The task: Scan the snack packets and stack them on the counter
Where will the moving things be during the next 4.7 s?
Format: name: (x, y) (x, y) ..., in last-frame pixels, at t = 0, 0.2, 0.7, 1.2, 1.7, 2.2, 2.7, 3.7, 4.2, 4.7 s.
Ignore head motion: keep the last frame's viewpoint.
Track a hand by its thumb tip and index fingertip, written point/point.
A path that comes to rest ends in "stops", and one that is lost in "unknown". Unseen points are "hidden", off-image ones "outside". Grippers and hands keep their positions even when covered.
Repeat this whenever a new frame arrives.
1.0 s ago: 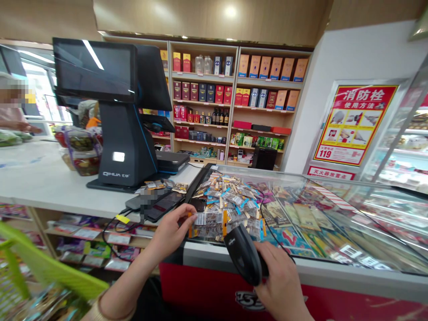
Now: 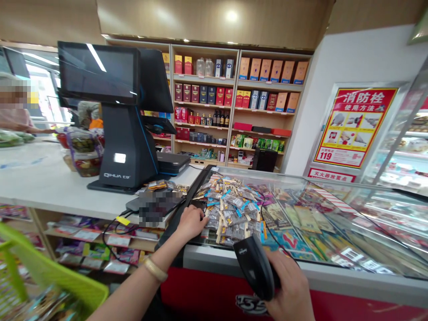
black barcode scanner: (255, 267) (254, 267) (247, 265) (235, 276) (235, 273) (259, 276) (261, 280) (256, 262) (261, 259) (263, 269)
beige-edged snack packet: (212, 218) (211, 217) (199, 211) (214, 224) (211, 226) (161, 182) (159, 185) hidden hidden hidden
blue-edged snack packet: hidden hidden hidden hidden hidden (232, 205) (230, 204) (240, 212) (229, 206) hidden
left hand: (207, 218)/(203, 221) (204, 215)/(200, 219) (188, 218)/(181, 223) (199, 225)/(197, 231) (202, 228)/(199, 234) (157, 180)/(155, 179) (227, 208)/(222, 198) (237, 219)/(233, 210) (224, 214)/(219, 206) unknown
right hand: (264, 276)/(261, 256) (264, 277)/(260, 256) (260, 276)/(254, 255) (254, 287)/(241, 265) (254, 284)/(242, 264) (266, 281)/(264, 261) (269, 284)/(266, 265) (268, 274)/(262, 254) (269, 271)/(266, 253) (270, 277)/(269, 259)

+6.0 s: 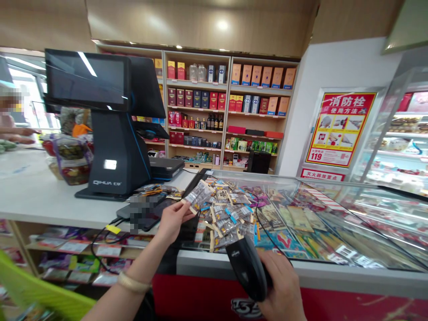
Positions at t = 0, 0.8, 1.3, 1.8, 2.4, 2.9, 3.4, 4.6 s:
black barcode scanner: (247, 267) (236, 257) (245, 259) (267, 243) (263, 240) (254, 227) (240, 219) (250, 225)
beige-edged snack packet: (198, 196) (208, 219) (198, 213) (151, 187) hidden hidden hidden hidden
blue-edged snack packet: hidden hidden hidden hidden (202, 190) (197, 183) (213, 202) hidden
left hand: (193, 201)/(192, 206) (220, 232)/(213, 222) (204, 224)/(198, 220) (147, 185)/(143, 183) (203, 194)/(200, 188) (199, 189)/(197, 186) (213, 217)/(204, 201) unknown
right hand: (259, 276)/(253, 257) (239, 271)/(235, 249) (253, 269)/(249, 254) (279, 250)/(274, 238) (274, 248)/(268, 234) (264, 236)/(259, 222) (248, 234)/(244, 220) (260, 241)/(256, 225)

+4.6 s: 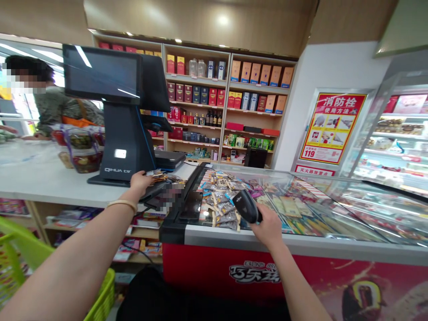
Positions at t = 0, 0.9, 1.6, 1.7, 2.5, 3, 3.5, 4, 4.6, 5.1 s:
black barcode scanner: (246, 206) (247, 213) (241, 204) (238, 204) (242, 206) (253, 206) (254, 209) (247, 211) (250, 208) (251, 210)
blue-edged snack packet: hidden hidden hidden hidden hidden (232, 202) (235, 201) (231, 190) (212, 181) (159, 170)
right hand: (254, 219)/(251, 206) (256, 224)/(252, 213) (250, 215)/(246, 206) (248, 215)/(244, 206) (252, 216)/(248, 206) (261, 216)/(258, 206) (263, 219)/(260, 208) (258, 221)/(252, 210) (261, 218)/(255, 207) (262, 220)/(256, 209)

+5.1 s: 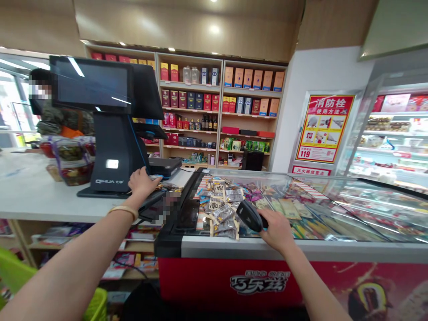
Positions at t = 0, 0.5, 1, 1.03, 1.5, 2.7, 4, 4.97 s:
beige-edged snack packet: hidden (225, 212) (219, 205) (219, 205) (217, 205) (149, 177) hidden hidden
beige-edged snack packet: hidden hidden (223, 224) (223, 224) (223, 224) (224, 222) (205, 200) (147, 175)
left hand: (162, 177)/(147, 170) (224, 222)/(217, 214) (215, 218)/(217, 201) (214, 217)/(217, 200) (209, 215)/(213, 198) (223, 234)/(219, 222) (200, 206)/(199, 192) (218, 226)/(218, 216)
right hand: (262, 226)/(256, 215) (262, 226)/(256, 215) (263, 228)/(255, 217) (263, 229)/(255, 217) (260, 225)/(252, 214) (263, 229)/(255, 217) (254, 224)/(247, 214) (264, 227)/(257, 216)

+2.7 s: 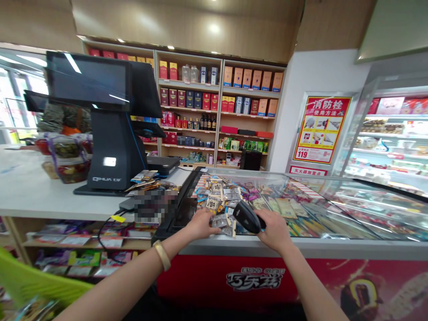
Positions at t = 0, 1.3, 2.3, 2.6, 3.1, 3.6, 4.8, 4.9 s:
black barcode scanner: (247, 218) (240, 212) (249, 216) (253, 220) (248, 219) (240, 208) (249, 200) (249, 197)
beige-edged snack packet: (221, 220) (203, 198) (144, 173) hidden hidden hidden hidden hidden
beige-edged snack packet: hidden (223, 226) (223, 226) (225, 221) (220, 209) (217, 202) (142, 174) (142, 173)
left hand: (220, 232)/(215, 221) (198, 205)/(196, 190) (215, 224)/(215, 214) (222, 236)/(221, 221) (213, 215)/(218, 200) (212, 210)/(215, 195) (163, 175)/(160, 169) (179, 181)/(178, 176)
right hand: (259, 227)/(252, 215) (250, 222)/(243, 212) (260, 225)/(253, 214) (265, 228)/(256, 218) (260, 228)/(252, 218) (250, 218)/(245, 210) (258, 205)/(253, 199) (255, 201)/(252, 195)

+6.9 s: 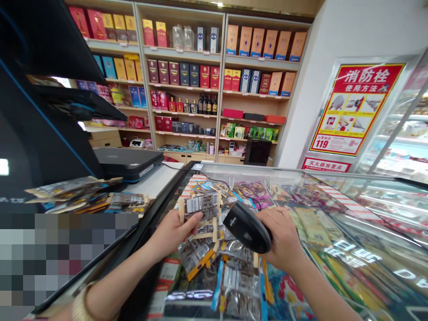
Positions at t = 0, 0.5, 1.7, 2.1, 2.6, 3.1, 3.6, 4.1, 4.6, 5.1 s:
beige-edged snack packet: (200, 206) (158, 185) (128, 199) (128, 199) (128, 199) (128, 199) (128, 199) (128, 199) (128, 199) hidden
beige-edged snack packet: (206, 231) (206, 231) (190, 197) (192, 200) (196, 213) (181, 200) (190, 200) (204, 213) (183, 191) (124, 196)
left hand: (205, 215)/(193, 236) (165, 188)/(163, 192) (189, 204)/(188, 203) (189, 216)/(182, 211) (192, 201)/(188, 210) (168, 197)/(171, 199) (198, 207)/(195, 203) (205, 221)/(202, 226) (189, 201)/(188, 205) (155, 194)/(154, 190)
right hand: (256, 234)/(251, 223) (259, 236)/(252, 225) (259, 236)/(255, 224) (258, 236)/(253, 225) (258, 236)/(253, 226) (258, 234)/(254, 225) (257, 237)/(254, 226) (250, 243)/(245, 231) (256, 240)/(250, 229) (260, 239)/(254, 226)

